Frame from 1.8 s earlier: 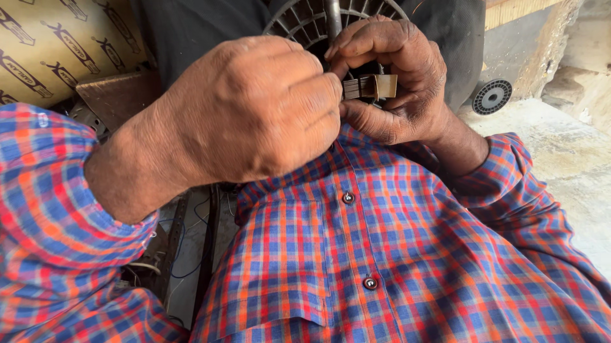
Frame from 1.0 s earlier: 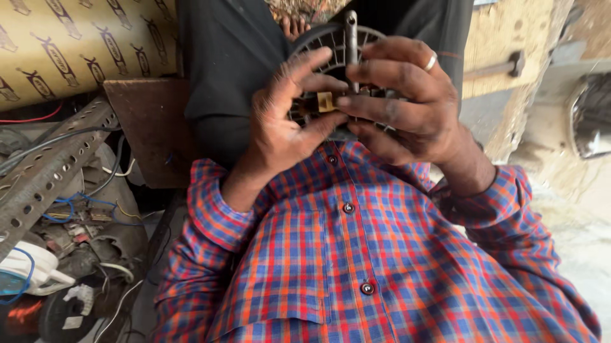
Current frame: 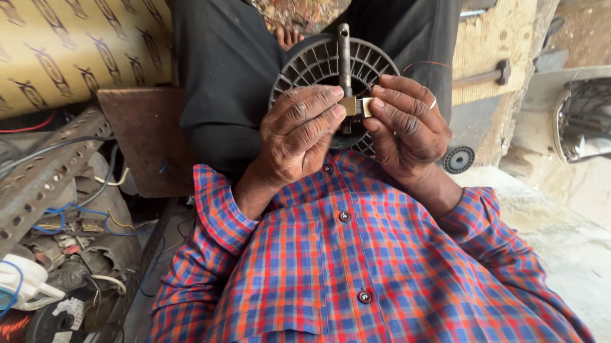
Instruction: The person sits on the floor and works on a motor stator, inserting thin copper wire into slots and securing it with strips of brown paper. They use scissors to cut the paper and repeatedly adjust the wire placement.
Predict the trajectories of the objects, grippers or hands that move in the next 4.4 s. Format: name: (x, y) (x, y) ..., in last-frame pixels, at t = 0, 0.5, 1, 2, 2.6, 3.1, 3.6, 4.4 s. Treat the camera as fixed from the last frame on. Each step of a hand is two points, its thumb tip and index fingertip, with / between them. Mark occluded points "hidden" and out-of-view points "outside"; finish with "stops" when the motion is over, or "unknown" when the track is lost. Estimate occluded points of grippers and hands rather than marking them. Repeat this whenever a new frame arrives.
motor stator with metal shaft: (347, 108) (348, 107) (358, 147) (353, 100) (355, 97) (358, 103) (355, 100) (370, 98)
thin copper wire: hidden hidden hidden (373, 61) (400, 57) (375, 54) (407, 88) (367, 40)
left hand: (344, 121)/(343, 111) (335, 130)/(311, 92) (319, 148)/(322, 135) (327, 113)/(325, 88) (349, 114)/(334, 109) (367, 60)/(346, 52) (380, 118)/(383, 108) (383, 94)/(383, 75)
right hand: (361, 114)/(372, 99) (371, 130)/(400, 94) (395, 141)/(400, 128) (390, 87)/(382, 63) (423, 37)/(416, 37) (392, 62)/(393, 54) (400, 107)/(403, 96) (392, 43)/(393, 37)

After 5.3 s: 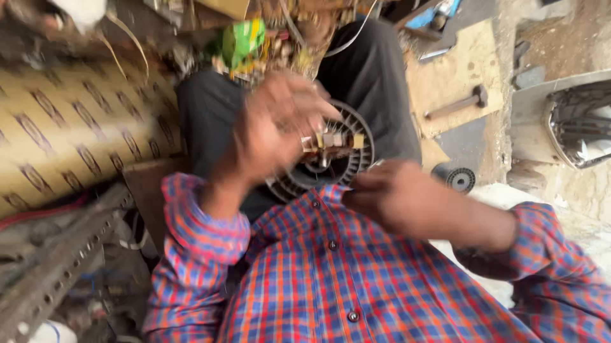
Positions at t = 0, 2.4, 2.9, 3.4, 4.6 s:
motor stator with metal shaft: (325, 145) (312, 144) (309, 146) (315, 145) (314, 147)
orange-handled scissors: hidden hidden (384, 215) (332, 185) (313, 194)
left hand: (333, 137)/(331, 130) (301, 158)/(306, 149) (303, 150)/(309, 149) (300, 143)/(303, 142) (267, 137)/(257, 125)

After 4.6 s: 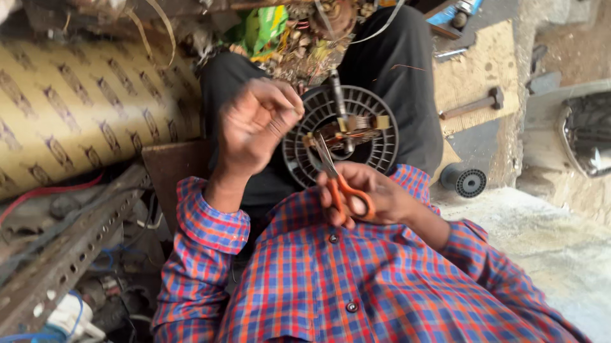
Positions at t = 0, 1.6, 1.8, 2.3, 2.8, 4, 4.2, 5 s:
orange-handled scissors: (337, 180) (323, 180) (320, 173) (354, 180) (369, 180) (379, 175) stops
thin copper wire: hidden hidden hidden hidden hidden (379, 101) (396, 154) (355, 84)
left hand: (298, 119)/(290, 106) (301, 139)/(311, 136) (301, 135)/(304, 135) outside outside (340, 123)/(337, 97) (358, 149)/(365, 137) (355, 131)/(359, 125)
right hand: (355, 202)/(324, 180) (328, 196)/(311, 173) (324, 190)/(309, 169) (378, 184)/(354, 167) (383, 205)/(363, 190) (387, 98)/(383, 92) (410, 146)/(397, 143) (373, 81)/(375, 72)

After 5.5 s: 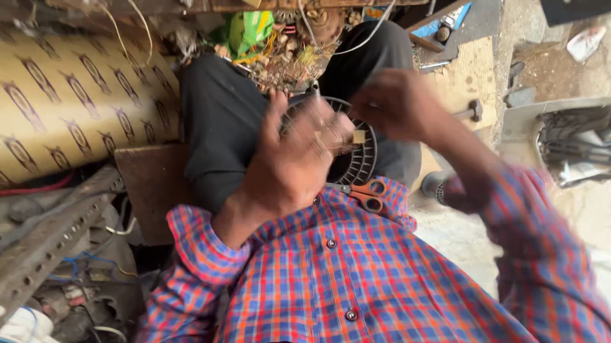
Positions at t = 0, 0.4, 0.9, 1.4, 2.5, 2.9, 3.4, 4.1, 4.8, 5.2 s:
thin copper wire: (350, 114) (350, 191) (330, 169) (339, 90) (334, 75) (355, 105) (373, 120) (342, 97) (342, 71) (371, 126)
left hand: (328, 156)/(337, 137) (320, 101)/(326, 97) (327, 131)/(328, 126) (337, 113)/(321, 106) (349, 100)/(323, 92) (333, 153)/(326, 151) (335, 147)/(337, 131) (338, 144)/(338, 139) (324, 92)/(324, 79) (343, 156)/(341, 144)
right hand: (362, 120)/(362, 111) (372, 186)/(374, 180) (354, 169)/(355, 163) (359, 116)/(354, 112) (356, 97)/(359, 91) (356, 128)/(356, 121) (375, 127)/(374, 119) (350, 105)/(351, 98) (359, 75)/(363, 72) (375, 144)/(369, 135)

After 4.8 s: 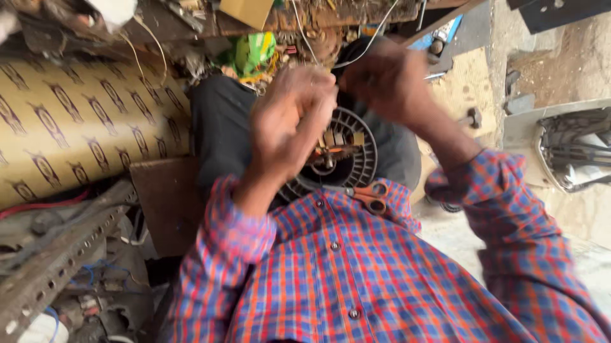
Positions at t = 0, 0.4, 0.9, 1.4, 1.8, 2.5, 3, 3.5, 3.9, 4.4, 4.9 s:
thin copper wire: (339, 84) (368, 133) (352, 187) (331, 169) (337, 86) (363, 126) (354, 105) (350, 197) (334, 72) (339, 110) (384, 122)
left hand: (321, 102)/(321, 91) (342, 162)/(339, 150) (319, 116)/(320, 101) (331, 139)/(329, 131) (321, 106)/(321, 103) (354, 136)/(344, 125) (333, 167)/(331, 156) (315, 127)/(316, 123) (334, 106)/(327, 100) (334, 151)/(335, 144) (362, 198)/(359, 183)
right hand: (355, 87)/(359, 84) (373, 150)/(366, 142) (363, 181)/(354, 172) (354, 166)/(343, 166) (355, 92)/(352, 87) (371, 130)/(374, 121) (352, 108)/(358, 102) (366, 202)/(359, 194) (349, 83)/(354, 77) (347, 106)/(345, 100) (381, 118)/(390, 110)

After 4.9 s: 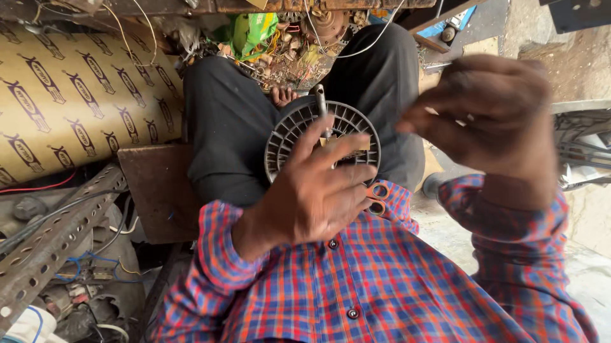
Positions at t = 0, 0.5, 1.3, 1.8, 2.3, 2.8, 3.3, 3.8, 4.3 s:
motor stator with metal shaft: (328, 145) (328, 146) (334, 145) (328, 144) (346, 141) (340, 144) (331, 143) stops
thin copper wire: (397, 129) (382, 108) (344, 89) (365, 115) (360, 145) (352, 145) (350, 142) (349, 120) (377, 167)
left hand: (366, 204)/(364, 190) (337, 167)/(336, 157) (338, 141)/(339, 134) (336, 158)/(342, 150) (359, 159)/(363, 145) (352, 152)/(353, 142) (330, 152)/(327, 143) (332, 141)/(328, 130) (331, 162)/(330, 154)
right hand: (394, 124)/(406, 116) (380, 118)/(386, 108) (359, 89)/(358, 86) (373, 128)/(372, 123) (365, 158)/(368, 145) (350, 154)/(355, 145) (351, 146)/(353, 135) (354, 117)/(352, 113) (386, 161)/(395, 151)

